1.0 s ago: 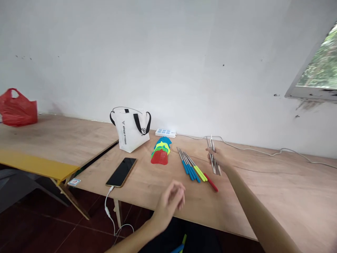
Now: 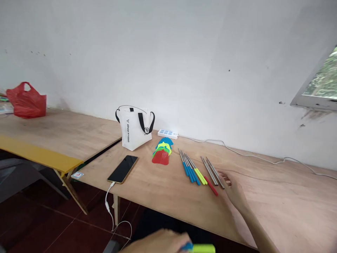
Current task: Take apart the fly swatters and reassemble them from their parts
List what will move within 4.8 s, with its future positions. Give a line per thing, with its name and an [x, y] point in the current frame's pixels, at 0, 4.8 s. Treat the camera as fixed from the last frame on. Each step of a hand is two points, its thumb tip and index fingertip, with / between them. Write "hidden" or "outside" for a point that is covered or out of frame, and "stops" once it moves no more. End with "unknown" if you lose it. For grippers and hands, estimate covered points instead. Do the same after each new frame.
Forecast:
yellow swatter handle: [203, 248] [185, 182]

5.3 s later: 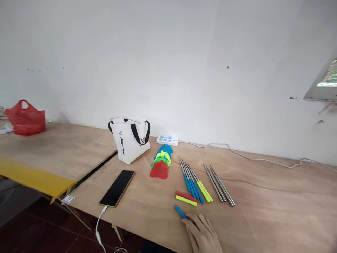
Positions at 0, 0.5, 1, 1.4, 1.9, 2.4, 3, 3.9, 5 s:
bunch of metal rods: [219, 185] [219, 185] [219, 185] [219, 185] [219, 185] [219, 185] [219, 185] [212, 178] [178, 171]
red swatter handle: [185, 195] [185, 195] [185, 195] [185, 195] [185, 195] [181, 196] [193, 203] [185, 213] [181, 209]
yellow swatter handle: [186, 201] [186, 201] [186, 201] [186, 201] [186, 201] [181, 200] [191, 209] [182, 213] [178, 210]
blue swatter handle: [182, 213] [185, 213] [185, 208] [184, 206] [175, 205] [167, 198] [179, 209] [179, 212] [175, 210]
green swatter handle: hidden [135, 208] [165, 197] [171, 197] [170, 207] [161, 201] [174, 211] [174, 210] [170, 209]
right hand: [191, 228]/[181, 221] [193, 215]/[185, 210] [192, 216]/[188, 207] [181, 214]/[180, 207] [180, 215]/[177, 207] [188, 205]/[182, 199] [190, 208]/[190, 193] [211, 186]/[211, 175] [177, 168]/[173, 157]

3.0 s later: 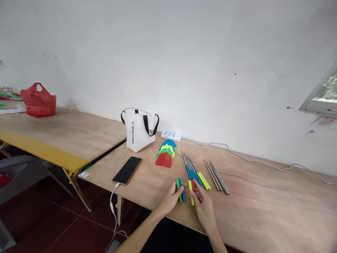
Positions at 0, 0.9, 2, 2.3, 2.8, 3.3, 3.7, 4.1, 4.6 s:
bunch of metal rods: [216, 176] [211, 171] [180, 162] [177, 157] stops
red swatter handle: [194, 187] [188, 192] [185, 189] [184, 188] [187, 190] [199, 170] [211, 167] stops
yellow swatter handle: [191, 193] [185, 192] [182, 190] [181, 189] [184, 191] [197, 170] [208, 165] [210, 172] [208, 170]
blue swatter handle: [182, 190] [183, 191] [179, 189] [178, 188] [181, 189] [195, 170] [207, 170] stops
green swatter handle: [179, 190] [180, 187] [176, 187] [175, 186] [178, 186] [193, 164] [205, 162] [204, 165] [203, 169]
left hand: [185, 186]/[186, 184] [189, 187]/[189, 189] [183, 184]/[185, 187] [183, 184]/[185, 187] [187, 184]/[187, 186] [201, 163]/[199, 165] [212, 163]/[211, 165] [205, 163]/[206, 156] [196, 171]/[195, 166]
right hand: [191, 191]/[191, 180] [209, 177]/[210, 168] [179, 160]/[176, 150] [177, 163]/[175, 155] [204, 170]/[201, 169] [205, 169]/[199, 165] [208, 168]/[210, 163] [209, 172]/[210, 169] [210, 173]/[211, 170]

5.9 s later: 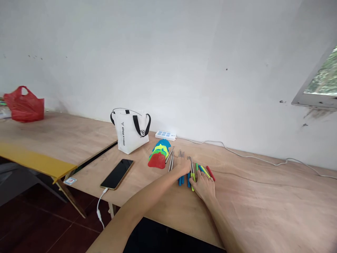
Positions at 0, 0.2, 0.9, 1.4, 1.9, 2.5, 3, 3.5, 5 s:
bunch of metal rods: [191, 165] [191, 165] [192, 165] [191, 163] [194, 155] [188, 153] [194, 163] [176, 157] [186, 163]
bunch of yellow and blue handles: [193, 181] [193, 181] [191, 181] [193, 177] [196, 173] [190, 179] [181, 182] [178, 188] [216, 170]
left hand: [193, 166]/[190, 165] [193, 167]/[191, 163] [190, 167]/[187, 165] [195, 170]/[190, 172] [201, 164]/[194, 166] [194, 151]/[198, 153] [200, 167]/[201, 174] [184, 152]/[183, 163] [192, 154]/[193, 157]
right hand: [193, 177]/[195, 177] [193, 177]/[196, 178] [188, 176]/[195, 177] [190, 179]/[194, 176] [193, 176]/[195, 173] [189, 174]/[183, 176] [181, 181]/[181, 176] [179, 182]/[177, 190] [212, 168]/[213, 172]

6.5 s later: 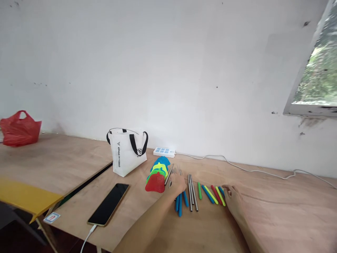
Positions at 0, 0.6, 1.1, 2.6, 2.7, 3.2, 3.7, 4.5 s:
bunch of metal rods: [179, 176] [175, 168] [182, 179] [187, 184] [188, 186] [168, 163] [180, 179] [186, 192]
bunch of blue handles: [180, 203] hidden hidden [178, 234] [181, 236] [200, 188] [209, 166] [219, 172]
left hand: [187, 184]/[184, 182] [181, 179]/[182, 181] [187, 192]/[189, 194] [193, 175]/[191, 185] [197, 177]/[195, 188] [175, 148]/[172, 156] [186, 167]/[185, 173] [186, 183]/[185, 173]
right hand: [224, 188]/[220, 188] [225, 188]/[220, 187] [224, 187]/[220, 186] [189, 218]/[184, 234] [190, 218]/[186, 233] unknown

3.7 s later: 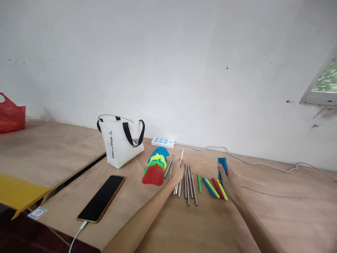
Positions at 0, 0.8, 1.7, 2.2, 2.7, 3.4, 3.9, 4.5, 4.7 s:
bunch of metal rods: [190, 184] [190, 184] [199, 195] [192, 184] stops
bunch of metal rods: [180, 172] [185, 184] [188, 179] [186, 179] stops
bunch of blue handles: [222, 168] [232, 179] [252, 181] [231, 179] [235, 180] [240, 181] [244, 183] [231, 184] [228, 183]
left hand: [185, 159]/[185, 165] [185, 175]/[184, 164] [201, 181]/[202, 174] [195, 187]/[201, 175] [198, 184]/[201, 177] [199, 183]/[201, 179] stops
right hand: [219, 164]/[218, 172] [227, 180]/[228, 181] [247, 175]/[247, 184] [227, 177]/[227, 184] unknown

